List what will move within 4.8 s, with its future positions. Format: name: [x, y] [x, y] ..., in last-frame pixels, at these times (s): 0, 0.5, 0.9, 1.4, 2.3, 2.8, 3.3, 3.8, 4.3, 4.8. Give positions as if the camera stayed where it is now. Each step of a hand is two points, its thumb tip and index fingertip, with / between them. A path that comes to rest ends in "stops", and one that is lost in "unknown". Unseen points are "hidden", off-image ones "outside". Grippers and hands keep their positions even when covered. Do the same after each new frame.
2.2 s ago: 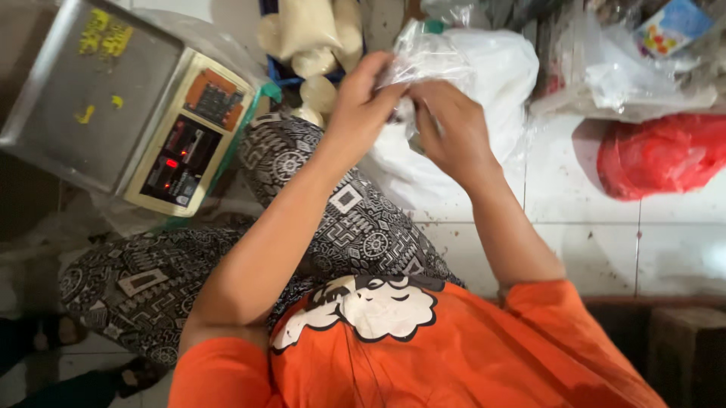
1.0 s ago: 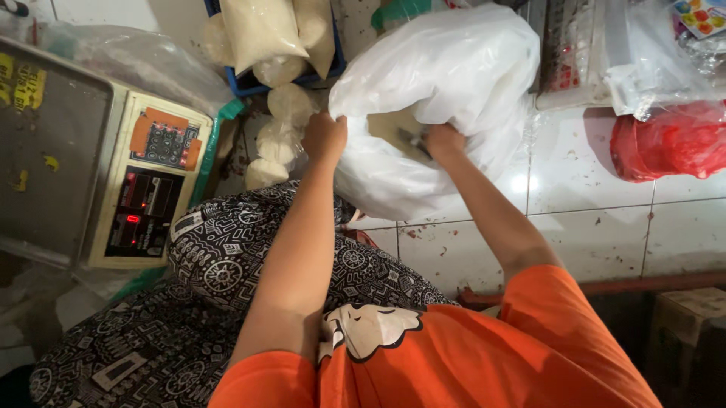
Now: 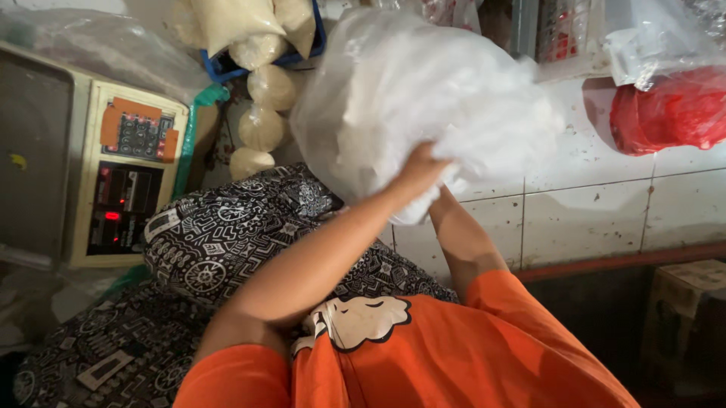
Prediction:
metal scoop: [421, 125] [425, 115] [414, 137] [423, 129] [439, 121] [460, 92] [518, 49] [445, 156] [492, 143] [398, 144]
small clear plastic bag: [304, 107] [315, 94] [302, 99] [301, 103] [415, 116] [429, 132] [336, 83] outside stops
large white plastic bag: [425, 108] [459, 98] [446, 111] [438, 118] [417, 167] [417, 167] [417, 167] [417, 167] [417, 167] [415, 120]
left hand: [454, 146]/[437, 130] [380, 77]/[378, 65] [364, 87]/[348, 77] [370, 90]/[344, 72] [409, 91]/[421, 81] [447, 60]/[460, 61] [259, 15]/[277, 18] outside [198, 114]/[135, 84] [371, 116]/[346, 96]
right hand: [388, 144]/[393, 138] [436, 120]/[437, 114] [438, 144]/[436, 152] [448, 138]/[451, 145] [441, 128]/[457, 120] [477, 102]/[505, 86] [594, 56]/[587, 52] [456, 147]/[459, 149] [519, 143]/[520, 159] [420, 151]/[428, 147]

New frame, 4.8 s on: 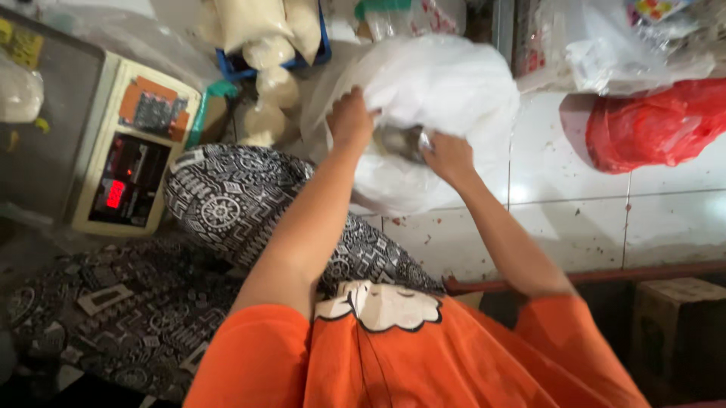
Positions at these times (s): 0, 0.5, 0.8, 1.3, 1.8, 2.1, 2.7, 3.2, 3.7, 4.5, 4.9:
metal scoop: [403, 142] [436, 96] [419, 161] [433, 147] [427, 149] [423, 153] [440, 112] [438, 149] [441, 151] [449, 155] [440, 142]
large white plastic bag: [422, 119] [421, 94] [422, 102] [424, 111] [428, 116] [425, 117] [421, 106] [443, 110] [436, 119] [421, 112] [423, 105]
left hand: [380, 115]/[359, 95] [365, 113]/[354, 102] [352, 104]/[341, 93] [371, 121]/[342, 95] [365, 119]/[365, 105] [364, 115]/[347, 98] [341, 140]/[332, 122] [390, 110]/[388, 107] [485, 181]/[492, 165] [377, 96]/[361, 79] [351, 87]/[338, 70]
right hand: [423, 149]/[430, 147] [435, 97]/[438, 98] [423, 173]/[423, 171] [434, 152]/[438, 150] [434, 158]/[441, 148] [431, 163]/[434, 160] [447, 94]/[446, 96] [434, 149]/[437, 144] [428, 165]/[427, 163] [453, 152]/[451, 157] [460, 155]/[457, 156]

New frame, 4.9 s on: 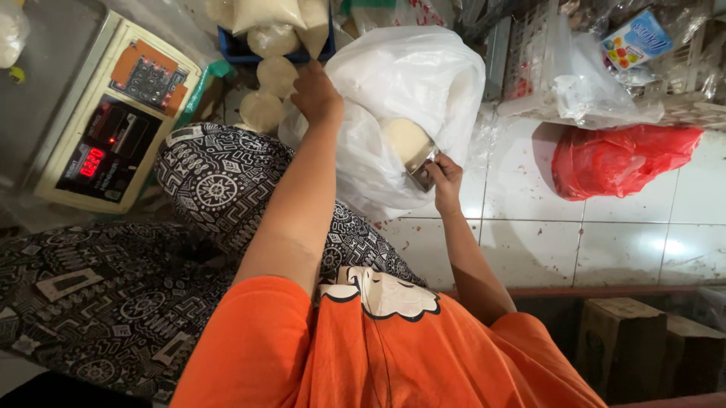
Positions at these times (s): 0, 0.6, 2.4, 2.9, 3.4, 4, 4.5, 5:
metal scoop: [411, 151] [414, 121] outside [425, 138] [398, 162] [374, 185] [397, 114] [358, 182]
small clear plastic bag: [11, 32] [11, 32] outside outside outside stops
large white plastic bag: [397, 113] [377, 140] [377, 140] [377, 140] [377, 140] [377, 140] [357, 133] [372, 141]
left hand: [329, 88]/[316, 70] [210, 24]/outside outside unknown
right hand: [429, 165]/[426, 165] [440, 127]/[434, 122] outside [447, 142]/[448, 144] [414, 171]/[425, 170] [377, 186]/[388, 187] [392, 124]/[399, 122] [363, 197]/[362, 193]

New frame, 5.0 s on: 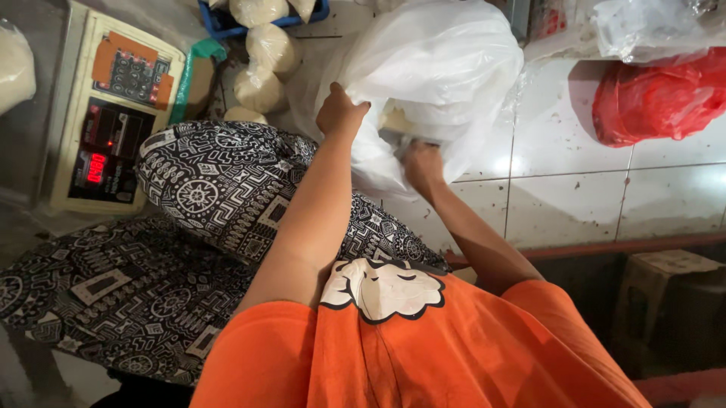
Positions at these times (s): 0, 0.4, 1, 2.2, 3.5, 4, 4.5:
metal scoop: [406, 141] [417, 145] hidden [479, 144] [449, 123] [454, 121] [458, 108]
large white plastic bag: [425, 93] [420, 102] [472, 104] [435, 101] [417, 96] [412, 93] [413, 90]
left hand: [370, 104]/[339, 92] [370, 119]/[353, 99] [487, 155]/[487, 148] [385, 58]/[360, 44] [376, 59]/[374, 61] [336, 51]/[333, 54] [329, 53]/[306, 63]
right hand: [412, 157]/[410, 152] [422, 152]/[427, 147] [424, 132]/[428, 122] [484, 141]/[482, 146] [459, 123]/[457, 133] [469, 124]/[466, 132] [478, 126]/[474, 127]

